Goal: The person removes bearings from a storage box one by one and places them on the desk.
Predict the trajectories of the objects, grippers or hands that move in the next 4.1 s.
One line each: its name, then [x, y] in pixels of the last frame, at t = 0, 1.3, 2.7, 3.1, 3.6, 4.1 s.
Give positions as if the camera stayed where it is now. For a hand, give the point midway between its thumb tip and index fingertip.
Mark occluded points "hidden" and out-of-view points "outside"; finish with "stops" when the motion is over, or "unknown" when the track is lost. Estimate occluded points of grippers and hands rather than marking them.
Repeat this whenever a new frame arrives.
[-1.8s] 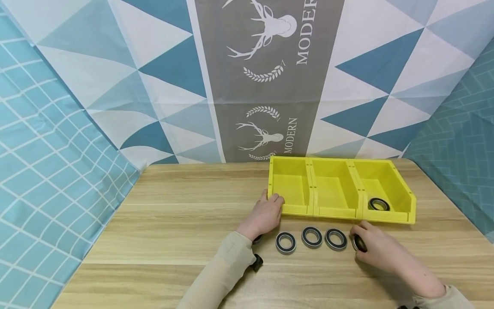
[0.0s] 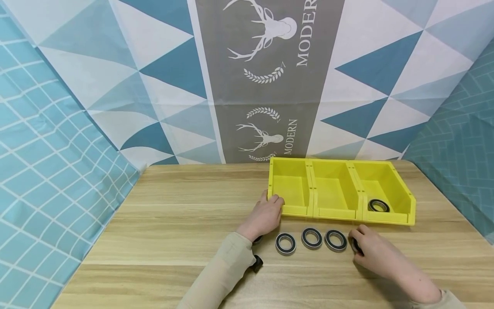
right hand: [350, 250] [350, 248] [368, 217] [372, 209] [370, 204] [368, 204]

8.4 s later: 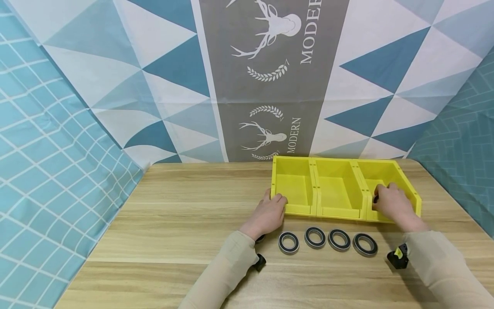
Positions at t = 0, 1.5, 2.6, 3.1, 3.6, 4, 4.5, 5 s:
black and silver ring bearing: [380, 201] [382, 198] [385, 196] [390, 202] [395, 206] [398, 213] [406, 224] [406, 234]
right hand: [374, 201] [375, 195] [378, 195] [382, 198] [389, 202] [391, 207] [397, 219] [394, 230]

